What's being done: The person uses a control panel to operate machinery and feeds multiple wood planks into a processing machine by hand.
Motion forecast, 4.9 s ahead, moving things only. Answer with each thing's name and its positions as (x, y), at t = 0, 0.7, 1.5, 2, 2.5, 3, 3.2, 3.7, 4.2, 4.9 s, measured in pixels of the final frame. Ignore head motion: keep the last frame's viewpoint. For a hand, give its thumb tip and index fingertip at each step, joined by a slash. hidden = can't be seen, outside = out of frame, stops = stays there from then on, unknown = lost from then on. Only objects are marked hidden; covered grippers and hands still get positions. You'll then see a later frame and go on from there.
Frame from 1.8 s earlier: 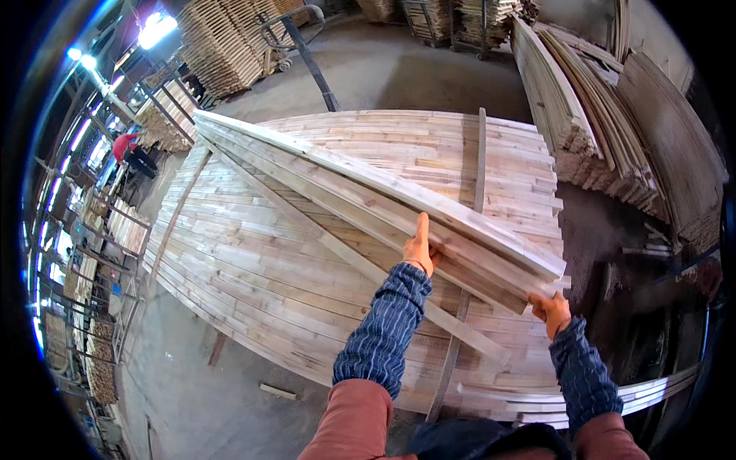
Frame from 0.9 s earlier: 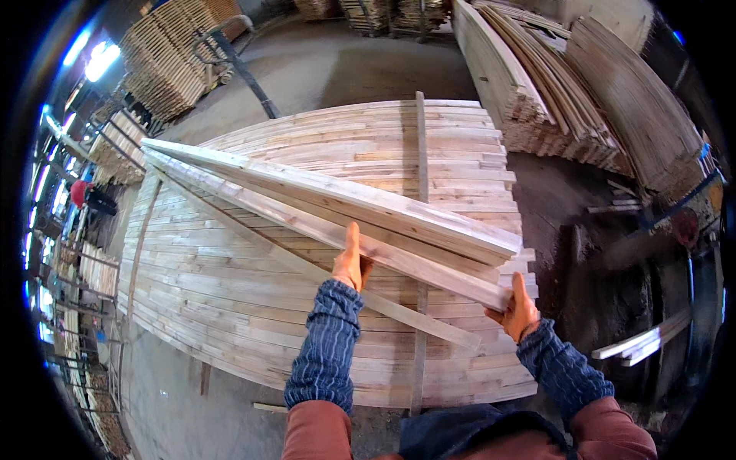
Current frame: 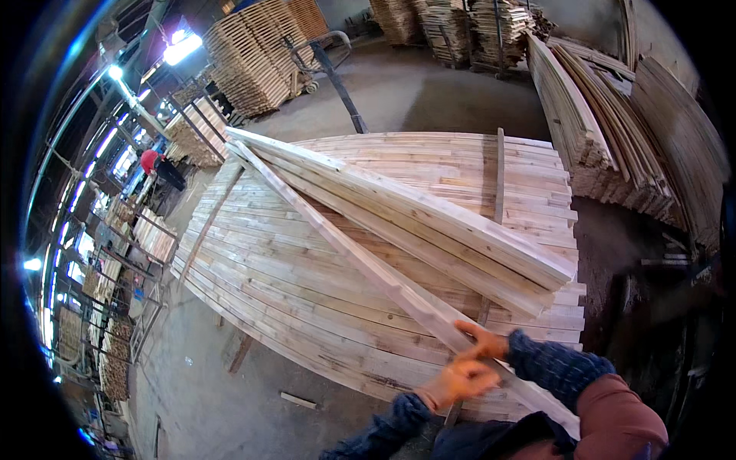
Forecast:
bundle of long wood planks: (362, 262) (565, 367) (627, 412) (576, 406) (530, 396) (450, 384) (443, 378) (442, 375) (453, 378) (493, 376)
left hand: (495, 381)/(493, 374) (416, 337)/(430, 309) (503, 427)/(518, 404) (474, 398)/(485, 376) (513, 430)/(533, 402) (488, 411)/(492, 396) (455, 386)/(458, 380) (459, 410)/(469, 377) (464, 390)/(473, 381) (416, 387)/(432, 365)
right hand: (462, 362)/(457, 325) (604, 429)/(611, 395) (640, 415)/(647, 386) (641, 401)/(646, 378) (581, 401)/(580, 371) (560, 400)/(544, 373) (560, 396)/(542, 369) (551, 396)/(530, 373) (545, 388)/(535, 374) (538, 405)/(539, 369)

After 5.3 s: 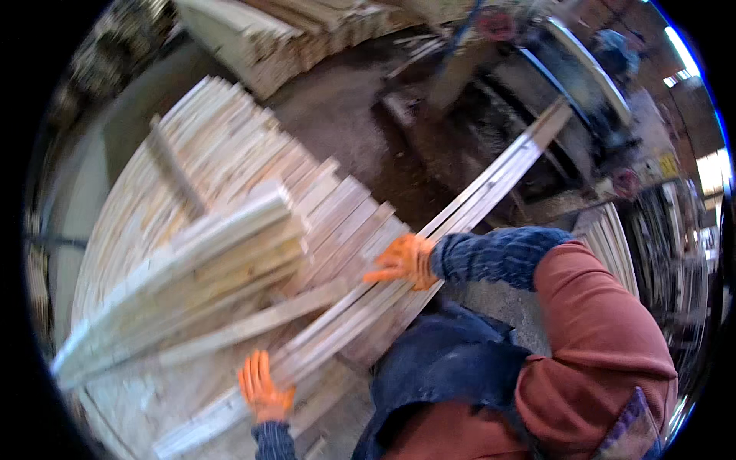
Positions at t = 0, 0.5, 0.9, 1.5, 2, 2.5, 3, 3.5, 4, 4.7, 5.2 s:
bundle of long wood planks: (370, 301) (427, 258) (462, 231) (432, 277) (436, 277) (437, 275) (540, 88) stops
bundle of long wood planks: (161, 264) (161, 264) (161, 264) (161, 264) (161, 264) (135, 278) (137, 323) (164, 373) (213, 369) (422, 278) (506, 213)
left hand: (293, 384)/(263, 355) (290, 406)/(255, 383) (384, 336)/(357, 311) (351, 387)/(312, 366) (398, 347)/(362, 318) (388, 359)/(352, 325) (161, 309)/(175, 292) (320, 329)/(324, 314) (305, 365)/(270, 341) (307, 367)/(286, 340) (436, 293)/(419, 261)
right hand: (414, 286)/(367, 277) (440, 260)/(402, 256) (490, 218)/(465, 199) (511, 207)/(477, 180) (371, 225)/(341, 181) (292, 204)/(282, 177) (318, 261)/(305, 238) (218, 363)/(204, 345) (406, 323)/(368, 282) (526, 216)/(501, 191) (503, 213)/(481, 191)

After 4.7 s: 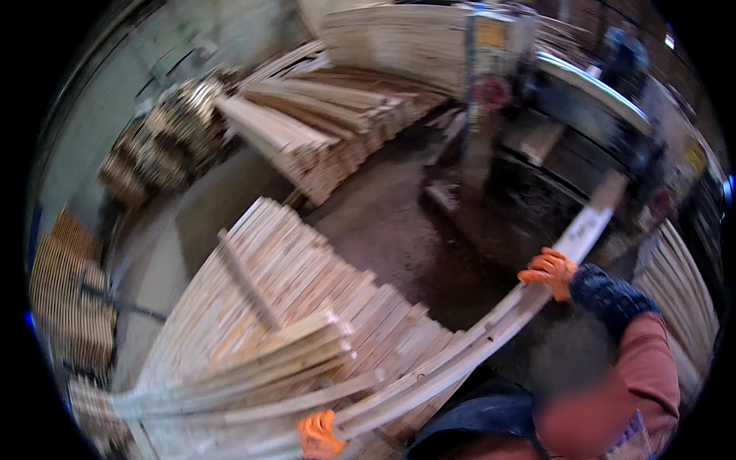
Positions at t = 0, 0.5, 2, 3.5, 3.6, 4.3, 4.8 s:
bundle of long wood planks: (437, 370) (487, 311) (466, 359) (575, 152) stops
bundle of long wood planks: hidden hidden (240, 403) (215, 441) (219, 442) (232, 443) (352, 402)
left hand: (348, 438)/(331, 415) (459, 380)/(441, 355) (408, 454)/(376, 430) (269, 417)/(269, 413) (265, 417)/(273, 409) (326, 431)/(307, 414) (290, 430)/(276, 404)
right hand: (553, 291)/(521, 275) (529, 294)/(494, 284) (501, 312)/(478, 295) (394, 382)/(394, 384) (399, 377)/(398, 378) (396, 413)/(381, 391) (520, 343)/(483, 317)

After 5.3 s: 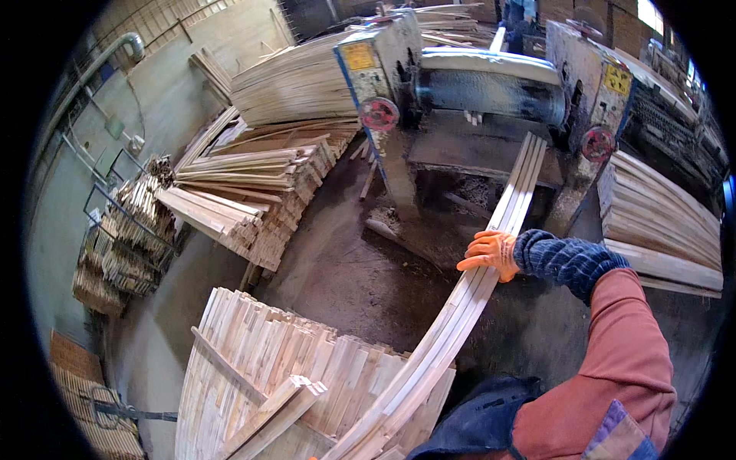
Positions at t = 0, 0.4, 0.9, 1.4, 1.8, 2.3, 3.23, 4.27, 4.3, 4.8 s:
bundle of long wood planks: (437, 351) (428, 358) (363, 458) outside outside outside outside (428, 337) (434, 334) (443, 330)
left hand: outside (384, 458)/(344, 440) outside outside outside outside outside outside outside (440, 418)/(402, 406)
right hand: (502, 274)/(457, 265) (486, 270)/(467, 262) (407, 367)/(395, 356) (430, 375)/(415, 363) (438, 381)/(425, 370) (461, 391)/(420, 386) (474, 384)/(433, 387) (473, 292)/(429, 286) (476, 287)/(433, 277) (478, 313)/(435, 326)

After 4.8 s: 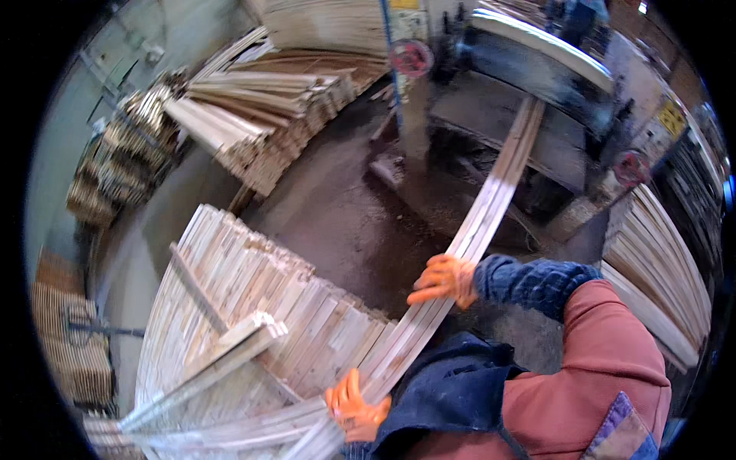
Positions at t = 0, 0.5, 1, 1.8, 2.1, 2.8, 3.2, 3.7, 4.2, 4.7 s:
bundle of long wood planks: (414, 330) (301, 419) outside (176, 425) (176, 425) (176, 425) (176, 425) (176, 425) (176, 425) hidden
bundle of long wood planks: (207, 379) (207, 379) (207, 379) (198, 398) (199, 415) (195, 436) (207, 440) (282, 396) (409, 308) (428, 304)
left hand: (389, 396)/(355, 373) (340, 413)/(309, 392) (330, 442)/(292, 421) (279, 413)/(270, 403) (243, 385)/(256, 394) (301, 398)/(307, 389) (276, 429)/(262, 413) (254, 428)/(240, 406) (327, 404)/(302, 381) (420, 352)/(391, 320)
right hand: (459, 299)/(411, 300) (464, 252)/(425, 239) (385, 343)/(362, 327) (296, 316)/(295, 313) (299, 358)/(305, 357) (250, 417)/(253, 404) (337, 408)/(331, 388) (441, 340)/(399, 310) (487, 256)/(454, 218) (464, 281)/(418, 274)

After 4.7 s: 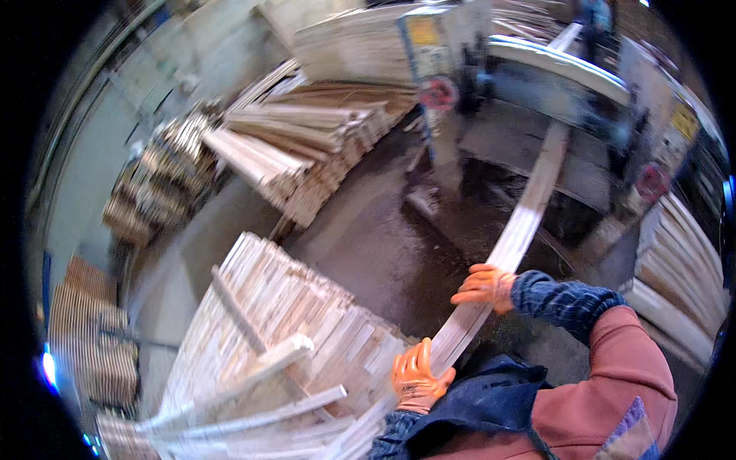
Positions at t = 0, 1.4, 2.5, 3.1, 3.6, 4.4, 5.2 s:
bundle of long wood planks: (460, 328) (328, 449) (318, 393) (318, 393) (318, 393) hidden hidden
bundle of long wood planks: (253, 440) (253, 440) (253, 453) (241, 446) (232, 444) (228, 448) (257, 435)
left hand: (453, 374)/(427, 344) (385, 441)/(356, 422) (307, 431)/(312, 445) (304, 426)/(309, 436) (307, 418)/(317, 439) (311, 430)/(320, 428) (279, 444)/(250, 432)
right hand: (498, 307)/(454, 301) (381, 398)/(370, 391) (384, 406)/(385, 396) (372, 412)/(381, 403) (367, 413)/(358, 407) (339, 433)/(322, 417) (459, 359)/(431, 353)

